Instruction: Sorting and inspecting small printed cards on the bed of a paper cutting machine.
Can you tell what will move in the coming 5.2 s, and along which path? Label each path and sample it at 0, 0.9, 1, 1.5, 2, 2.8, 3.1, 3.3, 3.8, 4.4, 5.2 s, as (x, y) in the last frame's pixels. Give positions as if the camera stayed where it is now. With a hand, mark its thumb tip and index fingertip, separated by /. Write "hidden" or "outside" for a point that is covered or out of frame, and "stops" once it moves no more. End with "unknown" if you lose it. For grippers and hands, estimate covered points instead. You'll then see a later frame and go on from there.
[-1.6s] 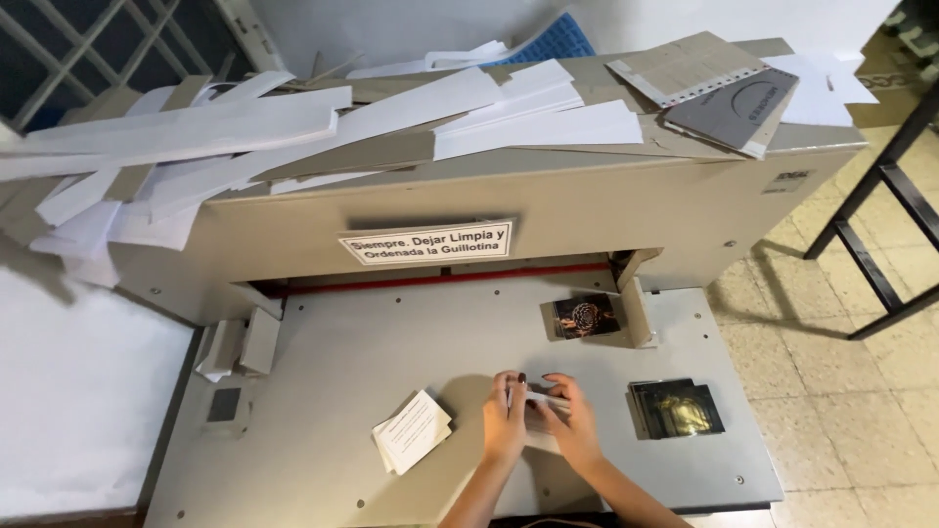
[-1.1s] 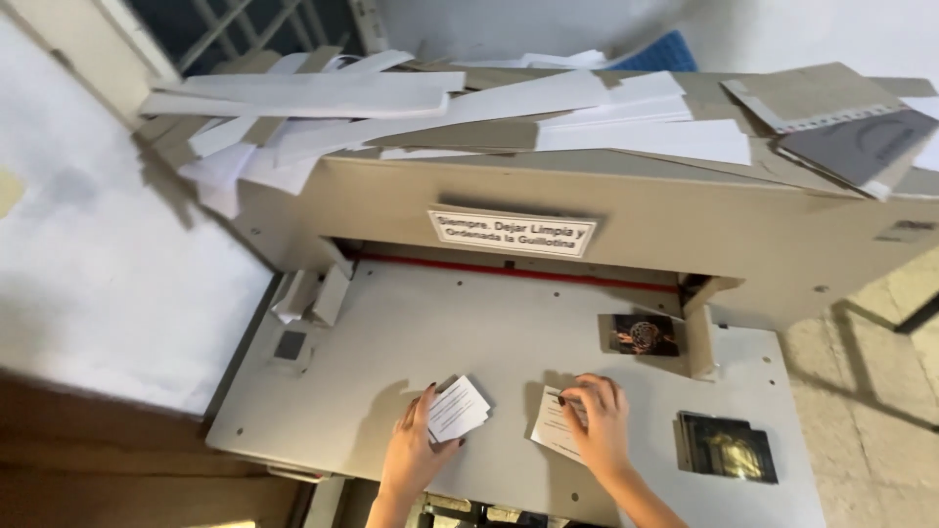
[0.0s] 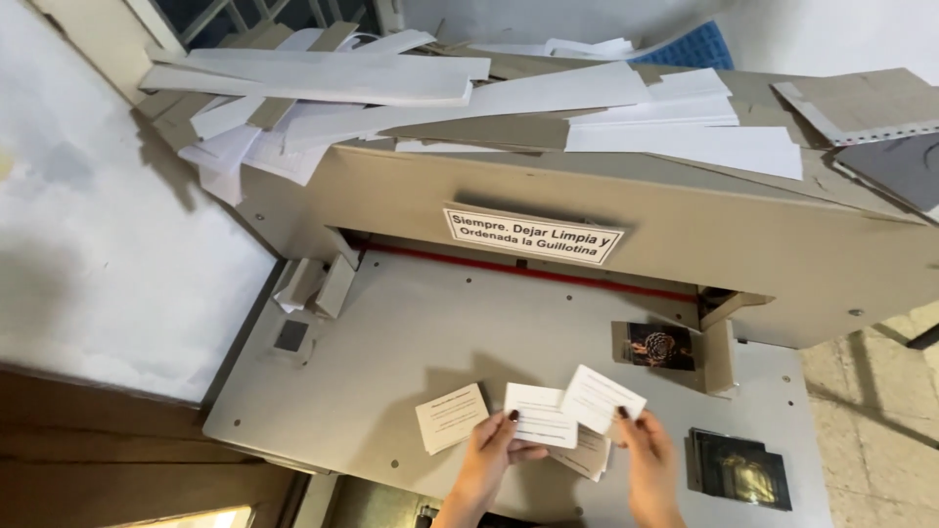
stack of white printed cards: (585, 453) (585, 453) (585, 453) (585, 453) (585, 453) (584, 428) (584, 428) (586, 429) stops
left hand: (515, 417)/(531, 416) (523, 418)/(520, 403) (531, 417)/(528, 407) (560, 435)/(536, 430) (453, 440)/(435, 386) (552, 467)/(558, 429) (547, 464)/(556, 435) (555, 456)/(561, 436) (559, 450)/(565, 426) (571, 456)/(554, 386) (511, 427)/(533, 411)
right hand: (620, 415)/(616, 410) (602, 449)/(592, 447) (596, 464)/(586, 446) (619, 457)/(608, 447) (609, 464)/(623, 472) (587, 455)/(575, 424) (577, 475)/(574, 427) (585, 462)/(573, 427) (596, 452)/(580, 428) (621, 426)/(598, 399) (679, 459)/(678, 424)

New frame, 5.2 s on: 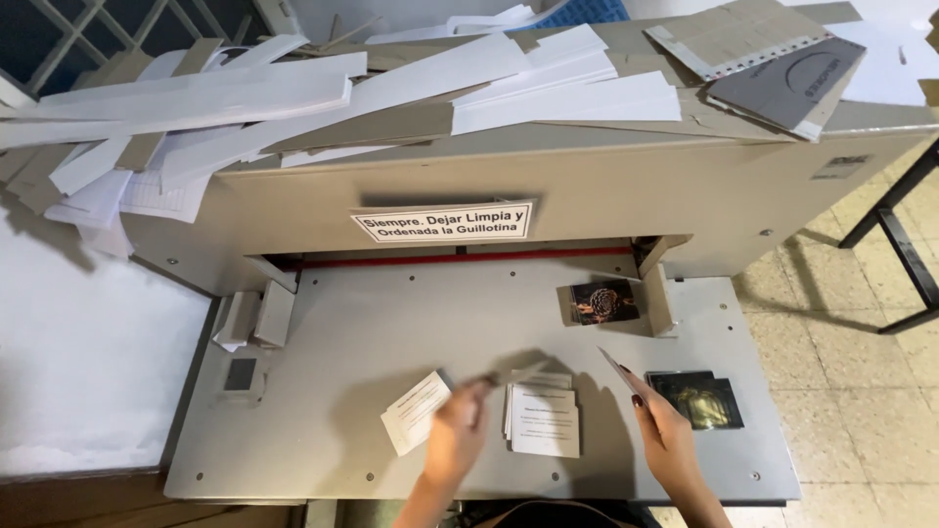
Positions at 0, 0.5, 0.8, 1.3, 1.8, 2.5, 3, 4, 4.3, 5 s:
bunch of white printed cards: hidden (538, 457) (556, 465) (522, 427) (510, 425) (516, 439) (485, 491) (487, 467) (480, 449) (489, 425)
left hand: (476, 414)/(493, 394) (543, 426)/(564, 430) (555, 429)/(575, 418) (428, 434)/(399, 380) (501, 460)/(467, 383) (505, 454)/(507, 428) (487, 519)/(463, 493) (494, 487)/(475, 462) (466, 473)/(451, 438) (485, 446)/(476, 416)
right hand: (637, 407)/(631, 373) (610, 464)/(597, 447) (579, 479)/(556, 454) (536, 473)/(523, 415) (521, 425)/(521, 395) (580, 408)/(574, 395) (571, 412)/(568, 391) (546, 458)/(540, 449) (538, 445)/(538, 421) (541, 435)/(545, 414)

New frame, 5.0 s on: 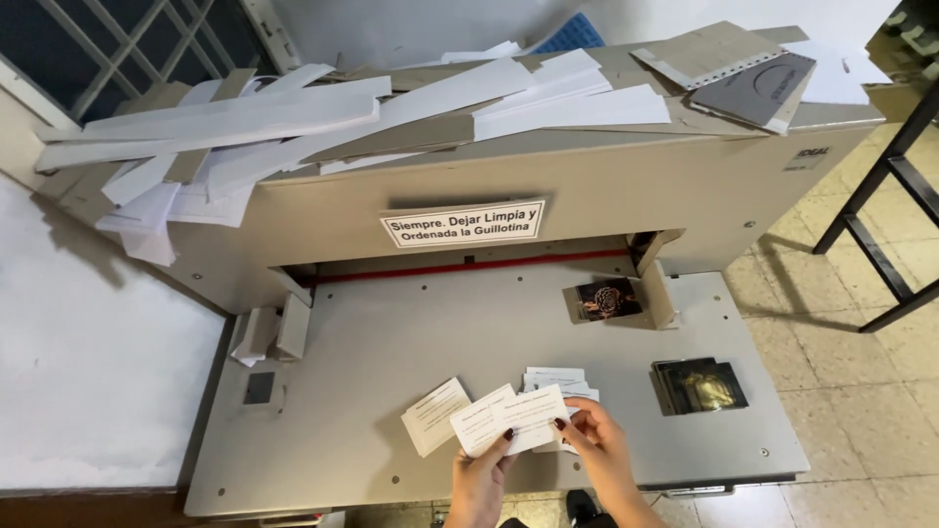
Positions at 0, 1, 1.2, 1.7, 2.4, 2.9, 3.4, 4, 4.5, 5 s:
stack of white printed cards: (560, 383) (560, 383) (560, 383) (560, 383) (560, 383) (560, 383) (560, 383) (560, 383) (560, 383) (592, 412)
bunch of white printed cards: (509, 419) (513, 422) (492, 423) (520, 423) (514, 422) (511, 420) (531, 419) (639, 452) (696, 491) (635, 455)
left hand: (507, 438)/(496, 412) (505, 432)/(497, 414) (496, 429)/(486, 410) (509, 425)/(499, 424) (507, 424)/(502, 417) (520, 434)/(501, 408) (528, 438)/(522, 413) (547, 443)/(544, 417) (552, 404)/(546, 393) (551, 414)/(528, 392)
right hand: (559, 425)/(561, 406) (559, 427)/(562, 410) (591, 420)/(597, 399) (563, 425)/(565, 407) (559, 430)/(559, 403) (577, 418)/(579, 395) (570, 427)/(580, 408) (656, 474)/(659, 442) (709, 498)/(720, 492) (653, 460)/(655, 431)

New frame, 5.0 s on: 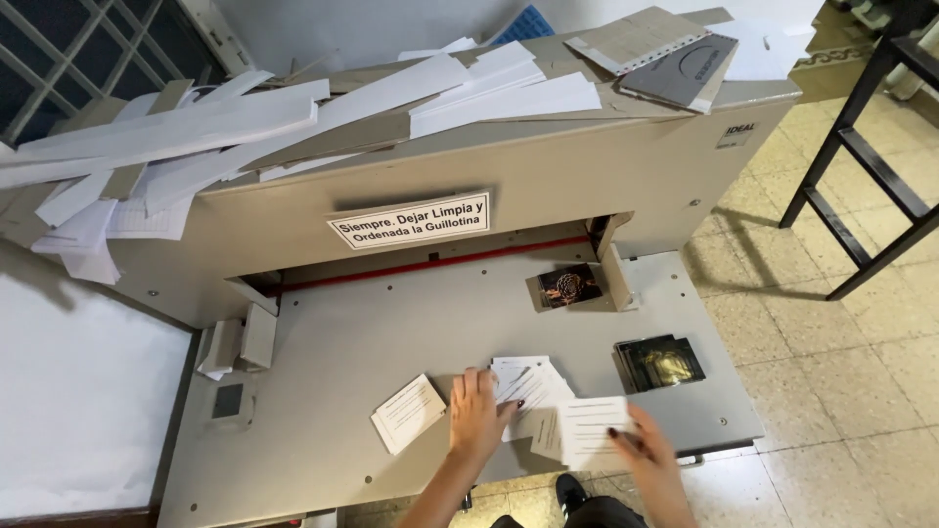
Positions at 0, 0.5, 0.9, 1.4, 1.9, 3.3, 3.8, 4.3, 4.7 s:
stack of white printed cards: (531, 393) (527, 407) (538, 414) (540, 417) (532, 407) (550, 390) (540, 416) (545, 405) (543, 384)
left hand: (515, 400)/(492, 381) (530, 413)/(509, 349) (530, 418)/(513, 395) (526, 421)/(527, 396) (523, 412)/(514, 392) (534, 402)/(534, 381) (543, 422)/(526, 384) (578, 422)/(530, 374) (552, 412)/(539, 356)
right hand: (611, 436)/(613, 408) (560, 425)/(569, 389) (600, 441)/(601, 424) (588, 430)/(589, 401) (580, 433)/(571, 415) (545, 399)/(548, 377) (541, 426)/(535, 404) (541, 424)/(560, 385) (557, 435)/(565, 399)

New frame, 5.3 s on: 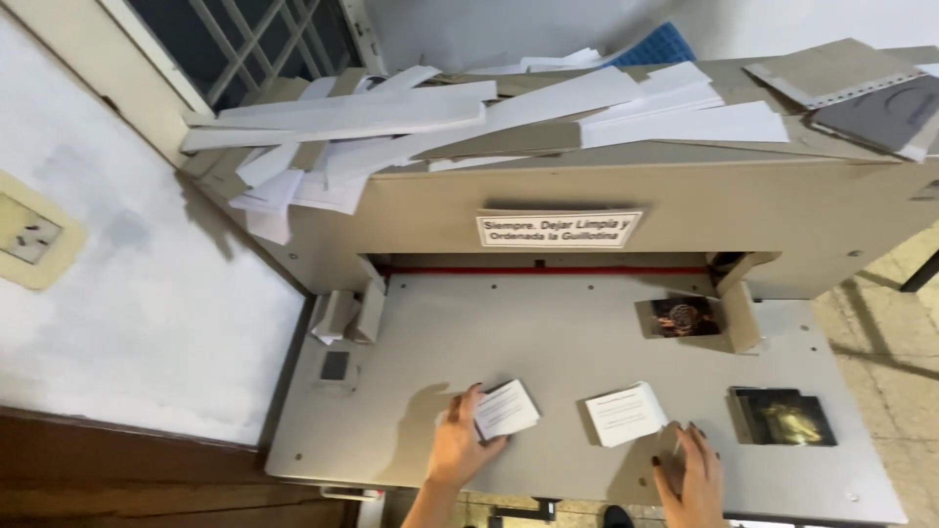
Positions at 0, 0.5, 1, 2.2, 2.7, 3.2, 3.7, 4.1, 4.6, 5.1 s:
fan of white printed cards: hidden (547, 445) (605, 424) (587, 422) (565, 414) (584, 410) (559, 403) (611, 401) (618, 418) (589, 406)
left hand: (502, 437)/(480, 386) (537, 487)/(504, 400) (603, 444)/(605, 428) (604, 443)/(573, 409) (581, 425)/(557, 407) (596, 423)/(584, 407) (573, 417)/(546, 397) (626, 426)/(635, 402) (578, 403)/(639, 397) (607, 398)/(578, 380)
right hand: (656, 464)/(676, 427) (574, 445)/(580, 416) (649, 398)/(645, 391) (660, 397)/(654, 381) (668, 391)/(657, 383) (654, 406)/(644, 397) (661, 400)/(660, 382) (634, 388)/(618, 385) (643, 401)/(622, 360) (625, 421)/(626, 408)

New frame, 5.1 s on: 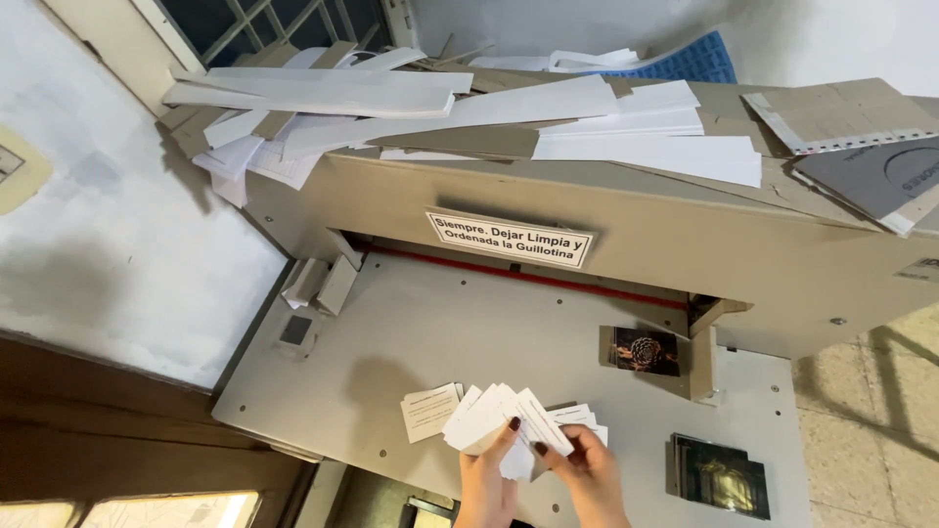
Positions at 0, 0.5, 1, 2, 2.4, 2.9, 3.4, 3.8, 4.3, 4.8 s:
fan of white printed cards: (502, 425) (500, 425) (526, 422) (537, 415) (524, 424) (528, 426) (539, 420) (538, 421) (569, 434) (559, 428)
left hand: (514, 423)/(500, 397) (506, 429)/(481, 401) (511, 430)/(493, 414) (513, 426)/(489, 403) (522, 428)/(511, 418) (511, 424)/(511, 408) (517, 434)/(500, 406) (515, 428)/(509, 406) (454, 432)/(431, 381) (446, 429)/(423, 371)
right hand: (536, 449)/(543, 436) (592, 420)/(593, 419) (586, 424)/(592, 412) (609, 419)/(614, 413) (567, 431)/(576, 415) (557, 436)/(565, 407) (576, 431)/(577, 408) (569, 440)/(570, 413) (592, 432)/(569, 395) (547, 431)/(538, 409)

